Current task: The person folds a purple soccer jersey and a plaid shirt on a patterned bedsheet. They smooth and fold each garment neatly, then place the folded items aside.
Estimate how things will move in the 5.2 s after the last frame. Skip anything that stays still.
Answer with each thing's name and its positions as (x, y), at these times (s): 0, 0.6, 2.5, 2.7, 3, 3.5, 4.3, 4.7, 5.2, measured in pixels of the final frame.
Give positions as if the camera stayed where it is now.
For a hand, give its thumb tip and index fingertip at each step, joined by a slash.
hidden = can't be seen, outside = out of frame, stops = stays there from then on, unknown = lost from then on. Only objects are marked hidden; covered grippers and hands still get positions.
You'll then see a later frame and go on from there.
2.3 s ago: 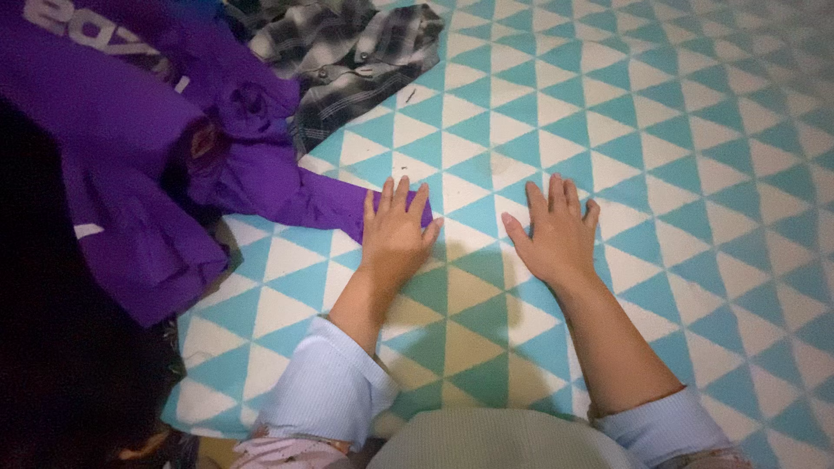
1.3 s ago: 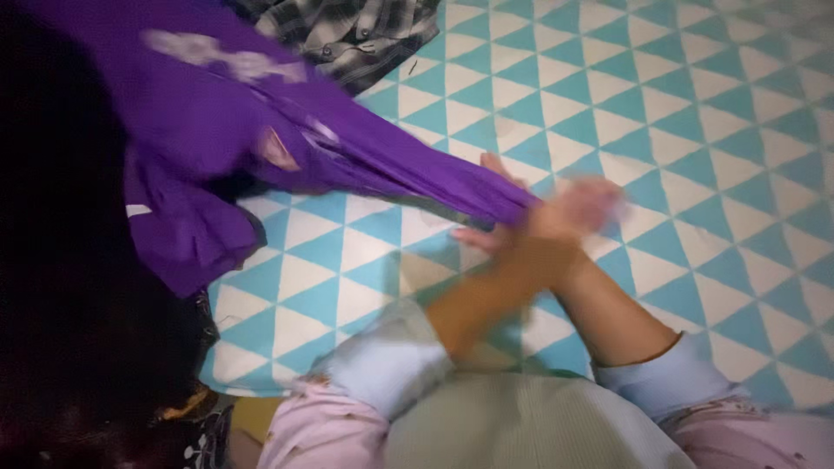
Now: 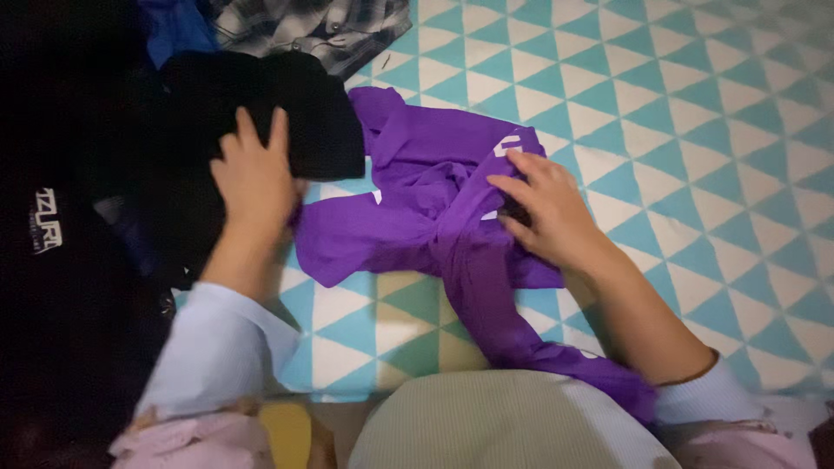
purple soccer jersey: (443, 208) (446, 222) (342, 40) (479, 39) (466, 135) (485, 184) (500, 214) (495, 224) (485, 226)
plain black garment: (254, 124) (225, 115) (189, 96) stops
left hand: (300, 181)/(279, 119) (190, 29)/outside (320, 77)/(330, 53) (268, 62)/(277, 43) (255, 242)/(270, 223) (278, 345)/(302, 314) (331, 136)/(309, 123) (239, 142)/(230, 138) (306, 130)/(260, 98)
right hand: (503, 219)/(492, 179) (506, 209)/(518, 196) unknown

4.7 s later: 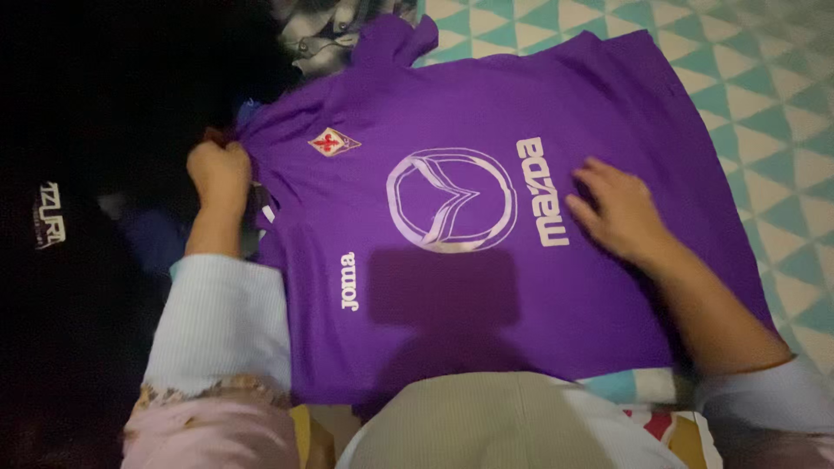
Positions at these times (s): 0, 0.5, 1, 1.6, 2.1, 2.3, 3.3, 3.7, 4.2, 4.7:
purple soccer jersey: (502, 221) (491, 225) (483, 245) (476, 266) (499, 19) (499, 137) (498, 189) (499, 186) (503, 212) (493, 226)
left hand: (237, 143)/(227, 139) (304, 130)/(256, 99) (286, 251)/(258, 204) (296, 201)/(290, 186) (233, 58)/(239, 43) (262, 224)/(272, 210) (283, 311)/(259, 280) (284, 312)/(288, 292) (232, 250)/(240, 248) (326, 84)/(292, 84)
right hand: (574, 202)/(582, 173) (585, 91)/(581, 52) (633, 120)/(633, 97) (653, 225)/(632, 204) (737, 62)/(746, 52) (701, 213)/(713, 207) (741, 300)/(746, 286) (747, 303)/(746, 294) (753, 256)/(759, 242) (653, 92)/(689, 89)

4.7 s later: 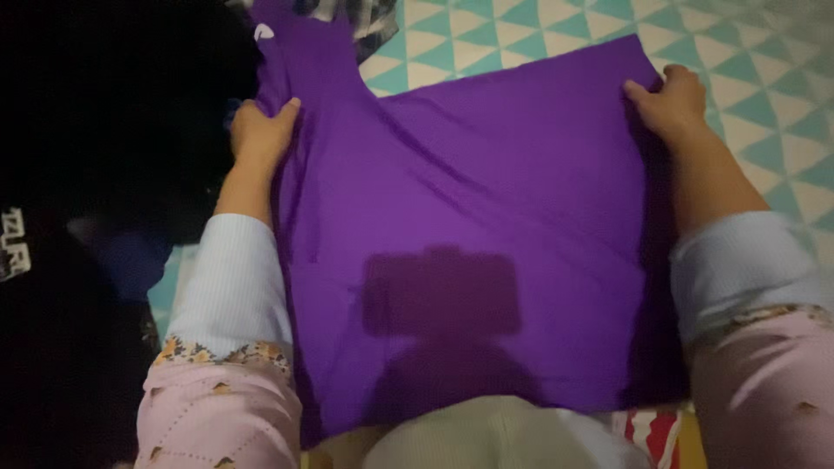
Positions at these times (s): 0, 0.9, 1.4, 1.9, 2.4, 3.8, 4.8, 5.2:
purple soccer jersey: (476, 234) (503, 214) (489, 196) (489, 205) (479, 207) (492, 210) (492, 233) (495, 226)
plain black garment: (150, 130) (150, 130) (150, 130) (150, 130) (150, 130) (153, 121) (156, 155) (156, 155)
left hand: (293, 103)/(260, 105) (346, 56)/(326, 59) (238, 35)/(225, 18) (287, 47)/(280, 34) (297, 119)/(288, 88) (226, 168)/(216, 168) (285, 56)/(276, 40) (367, 114)/(363, 80)
right hand: (627, 89)/(663, 83) (726, 46)/(740, 41) (721, 23)/(723, 23) (671, 30)/(689, 17) (618, 72)/(647, 40) (582, 103)/(605, 67) (689, 70)/(690, 59) (538, 126)/(552, 82)

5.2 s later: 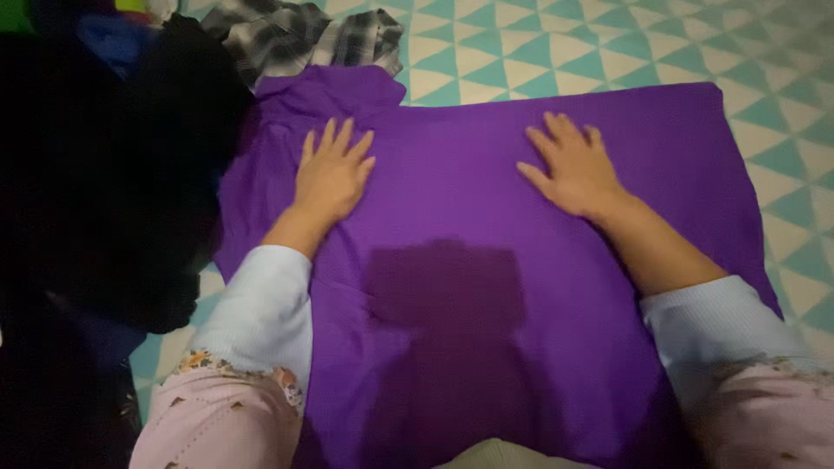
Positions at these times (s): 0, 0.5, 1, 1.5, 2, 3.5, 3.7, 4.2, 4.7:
purple soccer jersey: (489, 267) (481, 270) (463, 251) (452, 245) (462, 245) (453, 265) (455, 269) stops
left hand: (360, 158)/(356, 125) (330, 238)/(328, 203) (271, 301)/(262, 267) (274, 358)/(255, 337) (249, 393)/(237, 382) (232, 408)/(221, 396) (259, 437)/(226, 429) (256, 451)/(240, 444) (292, 338)/(267, 331)
right hand: (530, 168)/(543, 125) (593, 176)/(621, 143) (596, 230)/(623, 194) (665, 277)/(716, 260) (727, 277)/(746, 273) (598, 384)/(578, 348) (592, 392)/(575, 363) (455, 367)/(449, 327) (365, 339)/(365, 311)

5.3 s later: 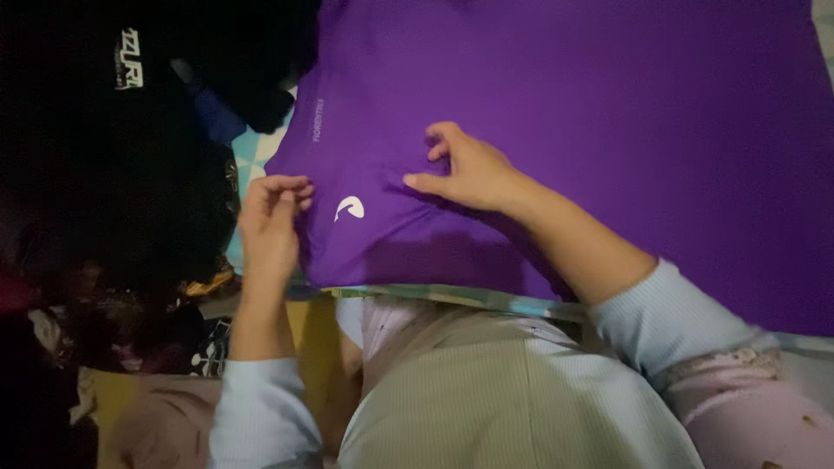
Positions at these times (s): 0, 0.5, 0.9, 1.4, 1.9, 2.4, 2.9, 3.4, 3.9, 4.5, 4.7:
purple soccer jersey: (554, 143) (532, 144) (565, 121) (543, 129) (537, 101) (532, 96) (550, 100) (553, 106) (553, 106) (558, 145) (551, 149)
left hand: (290, 192)/(297, 181) (299, 224)/(318, 212) (317, 206)/(309, 214) (339, 144)/(303, 136) (295, 56)/(302, 57) (280, 188)/(263, 172) (275, 178)/(274, 177) (272, 194)/(262, 184) (283, 185)/(278, 205) (281, 240)/(258, 237) (292, 199)/(288, 188)
right hand: (415, 182)/(434, 134) (429, 91)/(432, 63) (551, 225)/(558, 172) (789, 269)/(787, 254) outside (826, 166)/outside outside (831, 176)/outside (802, 167)/(808, 159) (785, 173)/(801, 167) (726, 152)/(757, 133)

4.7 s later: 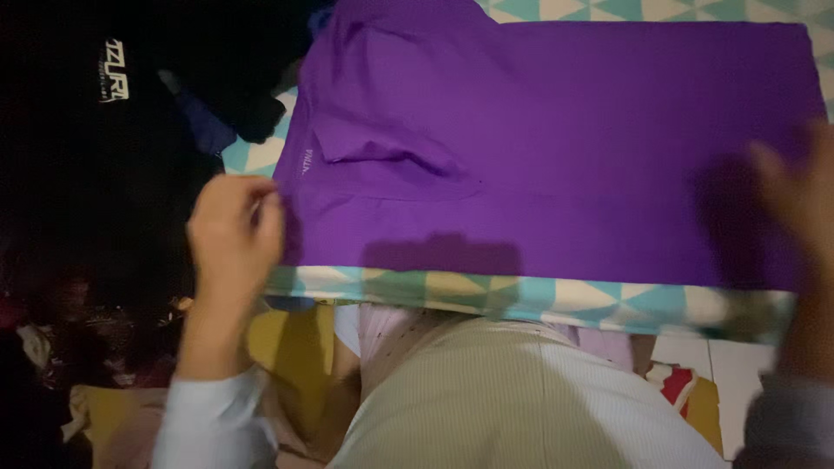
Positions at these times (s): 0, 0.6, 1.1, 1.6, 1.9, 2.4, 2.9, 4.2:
purple soccer jersey: (541, 146) (564, 151) (559, 152) (550, 150) (550, 156) (532, 161) (525, 166) (528, 147)
left hand: (279, 200)/(274, 189) (412, 234)/(408, 189) (378, 102)/(355, 111) (367, 39)/(368, 25) (395, 145)/(390, 112) (385, 163)/(373, 126) (384, 192)/(384, 161) (358, 230)/(359, 203)
right hand: (714, 145)/(744, 126) (452, 96)/(463, 57) (459, 114)/(477, 69) (381, 241)/(366, 194) (401, 198)/(399, 151) (464, 104)/(478, 82) (426, 109)/(431, 85) (457, 259)/(445, 234)

